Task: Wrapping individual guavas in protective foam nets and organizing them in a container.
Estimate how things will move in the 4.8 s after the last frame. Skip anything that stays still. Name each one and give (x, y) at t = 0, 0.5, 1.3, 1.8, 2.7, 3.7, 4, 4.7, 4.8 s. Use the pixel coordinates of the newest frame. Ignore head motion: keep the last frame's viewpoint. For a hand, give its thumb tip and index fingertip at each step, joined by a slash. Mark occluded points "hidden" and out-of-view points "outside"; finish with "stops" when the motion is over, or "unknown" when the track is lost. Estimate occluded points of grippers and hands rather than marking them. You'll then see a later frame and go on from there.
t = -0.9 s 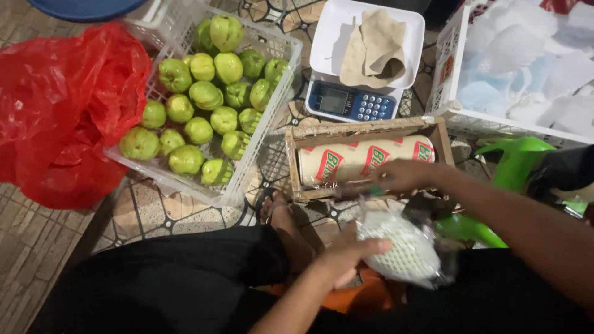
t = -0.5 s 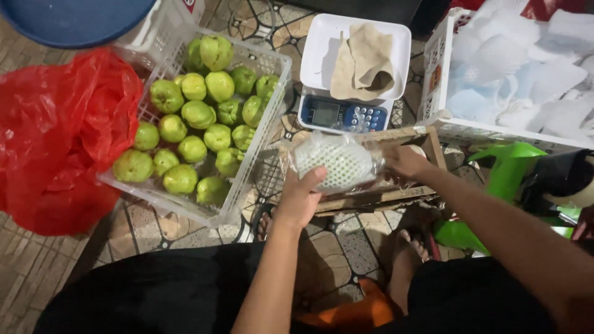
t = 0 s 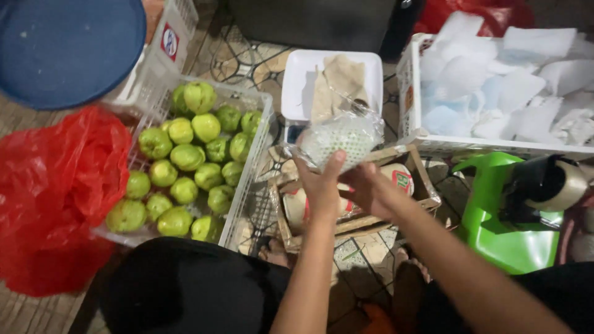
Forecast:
guava in white foam net and cling film: (340, 142) (417, 157) (396, 182) (370, 203) (378, 268) (382, 259) (357, 233) (340, 212) (341, 205)
green-handled cutter knife: (363, 206) (376, 190) stops
left hand: (349, 154)/(308, 136) (362, 153)/(353, 133) (392, 170)/(385, 148) (355, 137)/(359, 134) (338, 203)/(346, 206) (360, 198)/(376, 216) (329, 160)/(326, 175) (331, 160)/(327, 160) (331, 154)/(328, 155)
right hand: (367, 155)/(336, 147) (413, 178)/(432, 144) (378, 222)/(396, 148) (357, 246)/(363, 183) (399, 278)/(352, 237) (393, 196)/(365, 197) (400, 239)/(346, 200) (395, 204)/(341, 186) (394, 171)/(355, 167)

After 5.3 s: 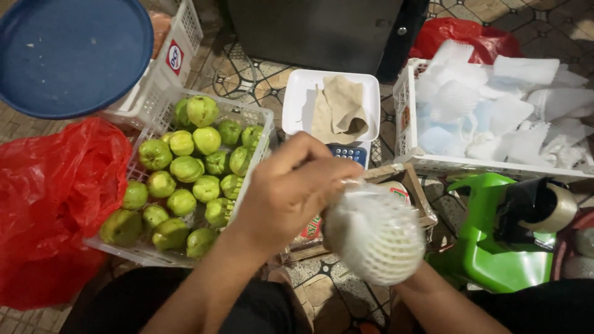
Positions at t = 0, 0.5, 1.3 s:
guava in white foam net and cling film: (376, 234) (355, 231) (333, 230)
left hand: (346, 181)/(358, 163) (353, 189)/(359, 177) (342, 186)/(338, 174)
right hand: (383, 195)/(346, 181) (386, 226)/(358, 204) (363, 217)/(328, 169)

